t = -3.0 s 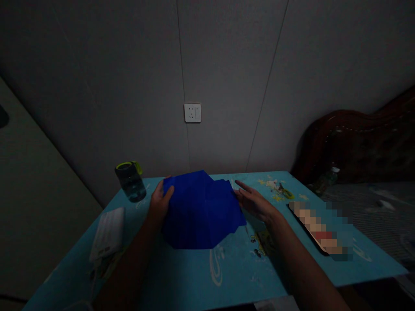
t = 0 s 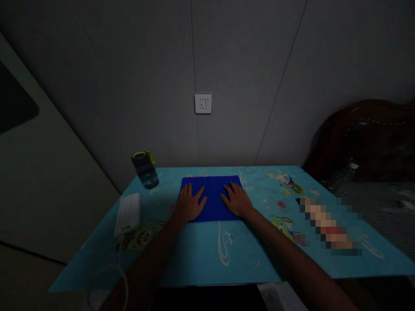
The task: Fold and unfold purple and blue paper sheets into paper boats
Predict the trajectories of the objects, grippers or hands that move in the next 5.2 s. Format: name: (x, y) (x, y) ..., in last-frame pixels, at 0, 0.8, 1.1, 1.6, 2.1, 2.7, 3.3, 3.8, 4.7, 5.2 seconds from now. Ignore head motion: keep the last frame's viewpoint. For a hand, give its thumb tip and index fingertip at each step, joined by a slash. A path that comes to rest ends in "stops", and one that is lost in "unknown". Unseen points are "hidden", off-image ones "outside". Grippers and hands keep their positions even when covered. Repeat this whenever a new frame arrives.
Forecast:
stack of blue and purple paper sheets: (211, 198) (212, 198) (210, 197) (209, 196) (210, 197) (215, 186) (220, 181) (221, 185) (220, 193) (219, 174)
left hand: (206, 199)/(203, 187) (192, 191)/(192, 183) (185, 186)/(183, 181) (182, 180)/(183, 179) (189, 183)/(189, 181) (188, 183)/(186, 174) (193, 184)/(188, 179) (194, 187)/(188, 185) (193, 189)/(192, 184) unknown
right hand: (222, 195)/(226, 186) (229, 194)/(233, 186) (230, 194)/(234, 187) (230, 194)/(233, 187) (230, 195)/(232, 187) (241, 181)/(241, 179) (245, 179)/(245, 177) (244, 182)/(244, 182) (247, 180)/(246, 181) (245, 189)/(244, 190)

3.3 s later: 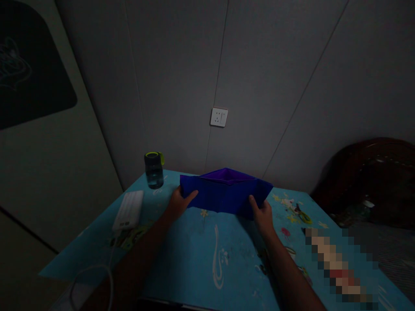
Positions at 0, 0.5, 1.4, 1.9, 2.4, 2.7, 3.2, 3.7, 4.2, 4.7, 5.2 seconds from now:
stack of blue and purple paper sheets: (224, 194) (225, 197) (223, 206) (225, 186) (226, 187) (230, 188) (223, 183) (223, 183) (239, 186) (219, 180) (218, 179)
right hand: (249, 196)/(250, 194) (249, 199)/(248, 199) (253, 198)/(251, 199) (249, 207)/(247, 207) (244, 209)/(247, 210) (243, 204)/(248, 198) unknown

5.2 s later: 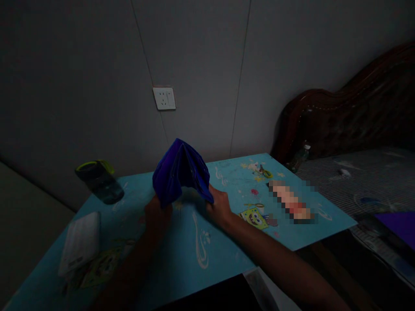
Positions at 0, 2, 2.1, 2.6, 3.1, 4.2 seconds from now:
stack of blue and purple paper sheets: (181, 168) (191, 176) (196, 171) (196, 168) (196, 177) (199, 197)
left hand: (168, 199)/(167, 200) (178, 196)/(174, 187) (178, 197)/(177, 186) (172, 191)/(170, 185) (145, 187)/(164, 181) (171, 192)/(173, 185)
right hand: (206, 200)/(200, 185) (201, 188)/(205, 173) (211, 176)/(205, 173) (211, 175)/(211, 172) (212, 177)/(212, 173) (215, 180)/(216, 175)

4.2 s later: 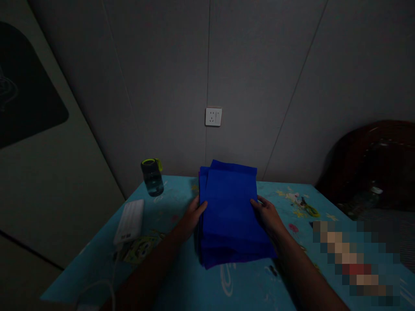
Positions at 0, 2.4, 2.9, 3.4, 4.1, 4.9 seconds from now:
stack of blue and purple paper sheets: (231, 213) (191, 211) (187, 202) (191, 205) (197, 189) (197, 189)
single blue paper sheet: hidden (239, 192) (224, 202) (227, 204) (238, 214) (234, 186)
left hand: (207, 200)/(208, 194) (204, 176)/(203, 173) (209, 177)/(212, 172) (201, 180)/(203, 179) (190, 214)/(193, 205) unknown
right hand: (249, 200)/(250, 195) (258, 198)/(256, 199) (244, 210)/(241, 205) (242, 213)/(243, 216) (257, 228)/(255, 227) (245, 201)/(248, 200)

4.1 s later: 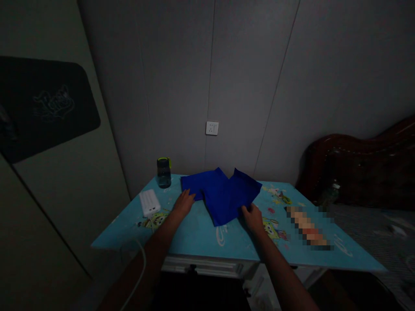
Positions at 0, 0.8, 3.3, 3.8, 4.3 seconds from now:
single blue paper sheet: (230, 198) (227, 178) (219, 189) (226, 195) (226, 197)
right hand: (243, 206)/(242, 207) (234, 187)/(237, 188) (230, 186)/(235, 184) (235, 187)/(235, 190) (235, 187)/(235, 187)

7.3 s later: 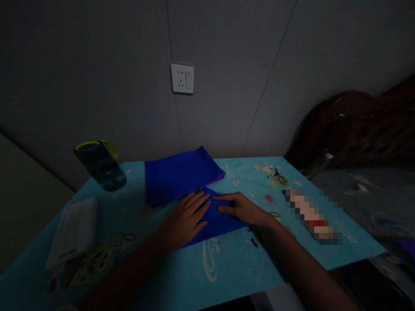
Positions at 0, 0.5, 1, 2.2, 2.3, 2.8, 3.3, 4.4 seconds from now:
single blue paper sheet: (213, 218) (216, 226) (215, 223) (218, 222) (218, 221) (219, 221) (225, 205) (200, 183)
left hand: (205, 221)/(213, 204) (215, 255)/(219, 221) (209, 249)/(220, 224) (214, 229)/(221, 219) (216, 237)/(220, 215) (221, 254)/(223, 217) (210, 216)/(211, 204) (188, 180)/(191, 176)
right hand: (217, 210)/(210, 199) (233, 252)/(224, 228) (237, 235)/(228, 231) (231, 218)/(226, 215) (232, 225)/(224, 221) (237, 235)/(229, 231) (248, 194)/(243, 194) (226, 196)/(206, 188)

